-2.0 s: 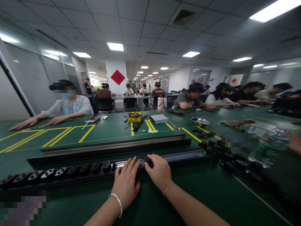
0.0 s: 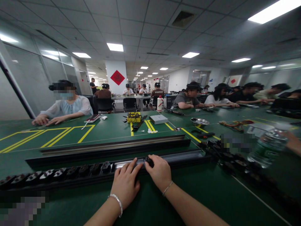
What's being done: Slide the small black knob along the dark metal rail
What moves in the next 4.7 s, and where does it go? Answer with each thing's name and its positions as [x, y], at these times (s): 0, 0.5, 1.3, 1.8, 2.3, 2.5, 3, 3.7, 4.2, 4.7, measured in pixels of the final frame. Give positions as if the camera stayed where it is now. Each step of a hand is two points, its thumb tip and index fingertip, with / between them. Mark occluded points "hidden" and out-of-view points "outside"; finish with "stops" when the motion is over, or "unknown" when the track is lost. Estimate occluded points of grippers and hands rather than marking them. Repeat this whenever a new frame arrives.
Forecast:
right hand: [149, 162]/[148, 157] [149, 161]/[148, 157] [149, 161]/[149, 160] [150, 161]/[150, 161] stops

